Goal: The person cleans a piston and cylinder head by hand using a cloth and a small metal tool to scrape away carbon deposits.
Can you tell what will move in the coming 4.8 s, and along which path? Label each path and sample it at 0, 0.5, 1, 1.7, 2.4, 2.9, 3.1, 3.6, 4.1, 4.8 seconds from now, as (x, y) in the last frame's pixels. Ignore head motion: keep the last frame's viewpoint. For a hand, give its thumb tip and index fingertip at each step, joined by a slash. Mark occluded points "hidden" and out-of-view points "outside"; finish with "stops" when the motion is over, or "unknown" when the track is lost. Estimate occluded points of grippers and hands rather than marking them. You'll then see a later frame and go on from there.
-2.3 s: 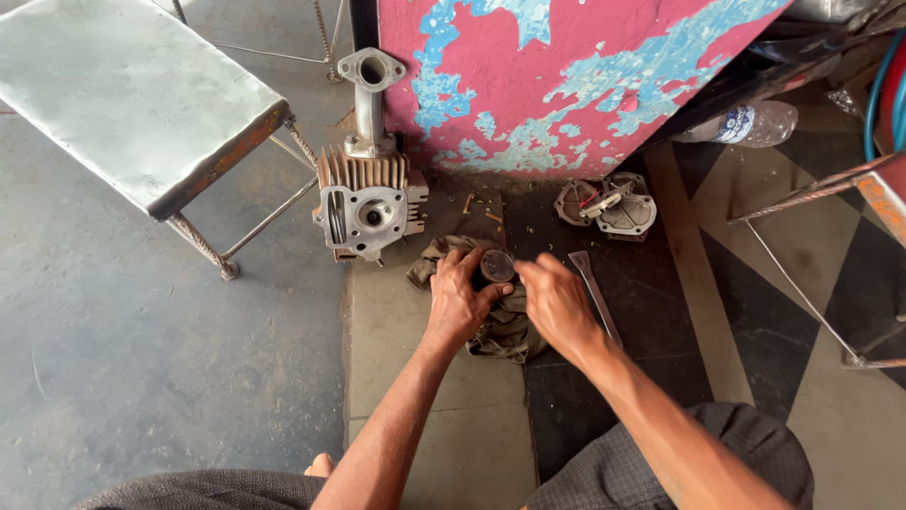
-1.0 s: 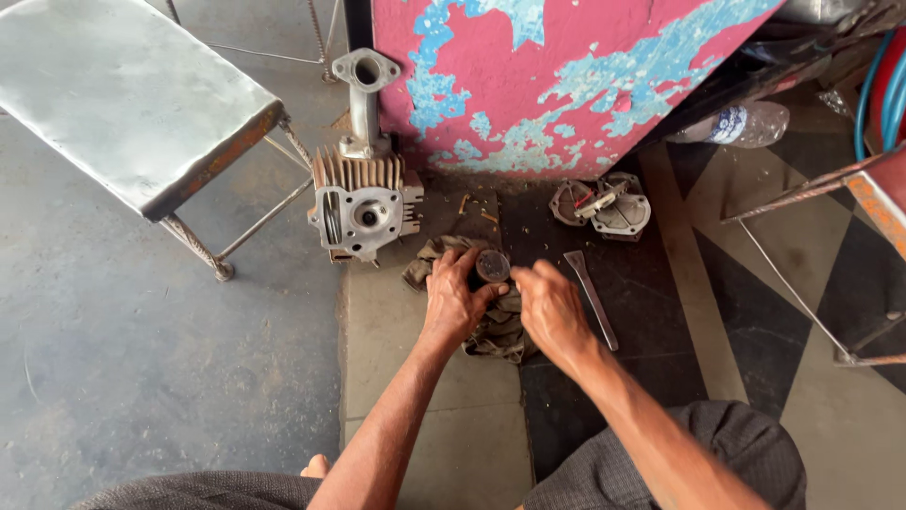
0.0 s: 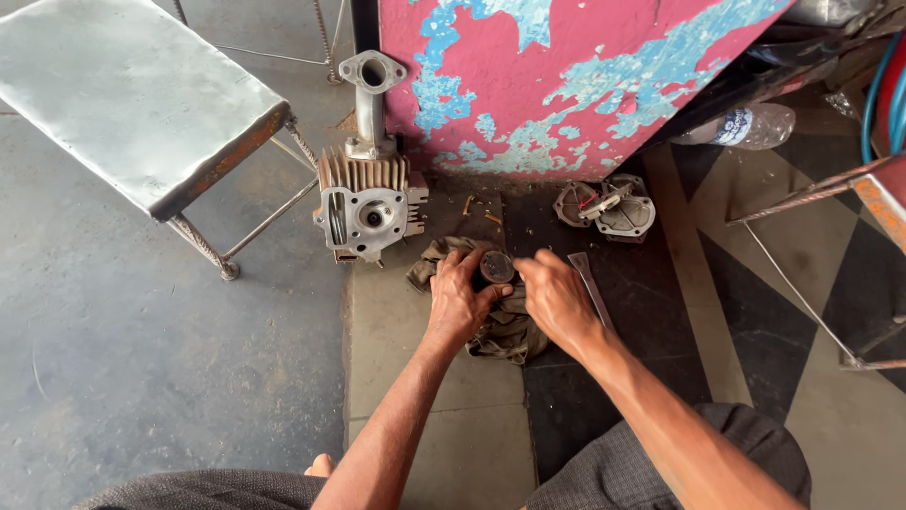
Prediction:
small flat metal scraper blade: hidden hidden hidden (546, 273) (546, 284) (527, 282) (523, 280) (516, 277) hidden hidden
left hand: (512, 291)/(485, 248) (510, 288)/(483, 247) (510, 291)/(484, 250) (510, 290)/(481, 250) (521, 311)/(491, 265) (506, 307)/(482, 263) stops
right hand: (534, 276)/(523, 262) (534, 273)/(523, 262) (530, 273)/(516, 259) (546, 281)/(541, 264) (557, 288)/(550, 283) (527, 290)/(521, 275) (520, 288)/(517, 273) (525, 283)/(519, 272) stops

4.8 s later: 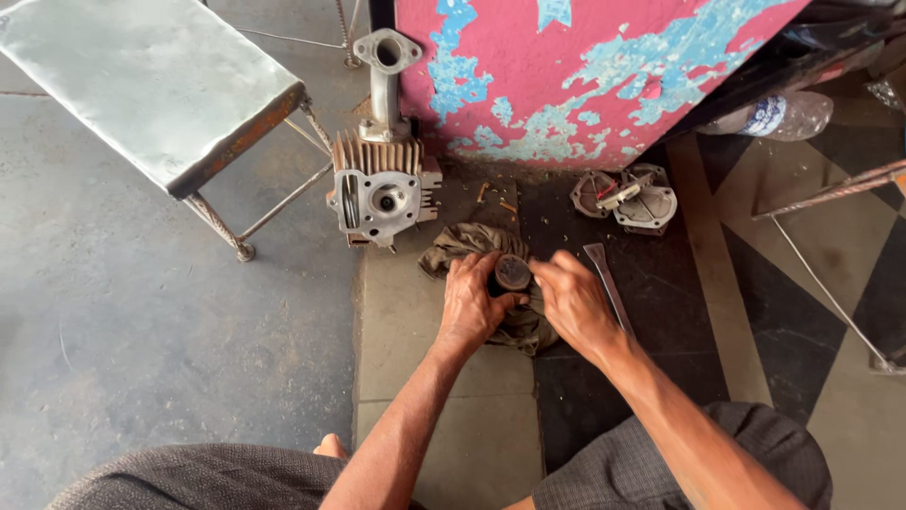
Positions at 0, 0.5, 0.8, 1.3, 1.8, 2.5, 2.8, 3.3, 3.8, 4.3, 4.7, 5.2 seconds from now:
right hand: (542, 278)/(533, 263) (537, 276)/(529, 264) (537, 279)/(528, 266) (541, 282)/(530, 267) (533, 274)/(522, 258) (535, 272)/(524, 259) (534, 278)/(523, 264) (552, 296)/(547, 282) (536, 281)/(530, 273) stops

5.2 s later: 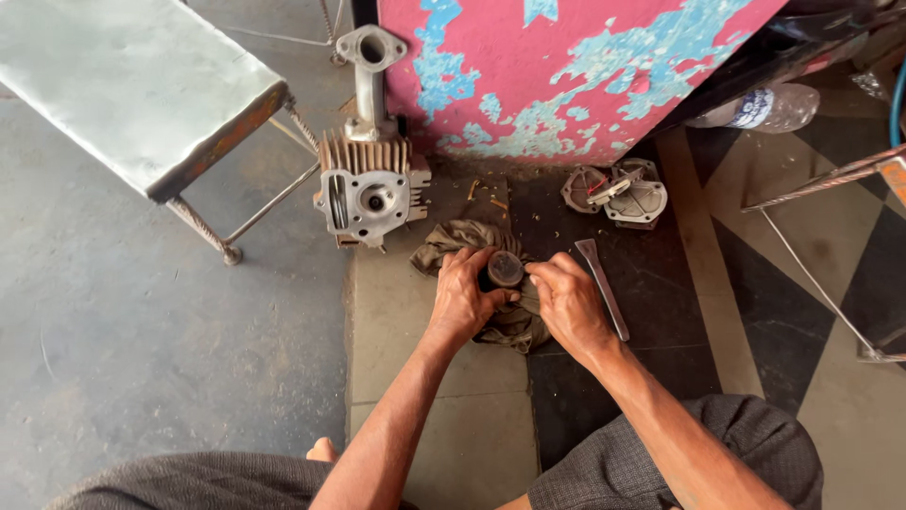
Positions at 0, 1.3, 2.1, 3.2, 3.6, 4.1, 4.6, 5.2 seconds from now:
left hand: (515, 302)/(495, 253) (512, 301)/(493, 248) (513, 300)/(489, 249) (515, 299)/(490, 248) (513, 290)/(487, 242) stops

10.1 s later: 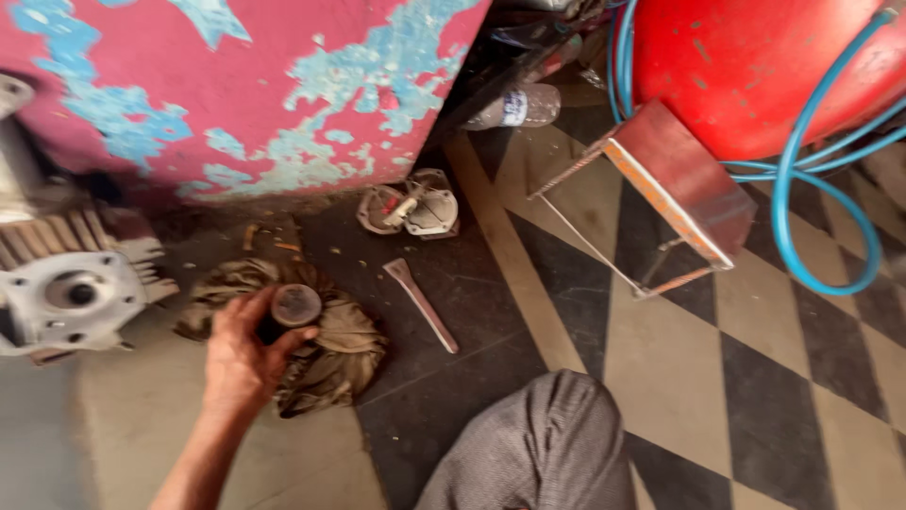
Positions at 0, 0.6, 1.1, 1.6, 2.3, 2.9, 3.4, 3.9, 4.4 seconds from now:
left hand: (313, 335)/(270, 287) (330, 334)/(298, 293) (318, 338)/(287, 302) (304, 337)/(259, 287) (311, 343)/(274, 295) (308, 340)/(272, 294) (306, 340)/(269, 291) stops

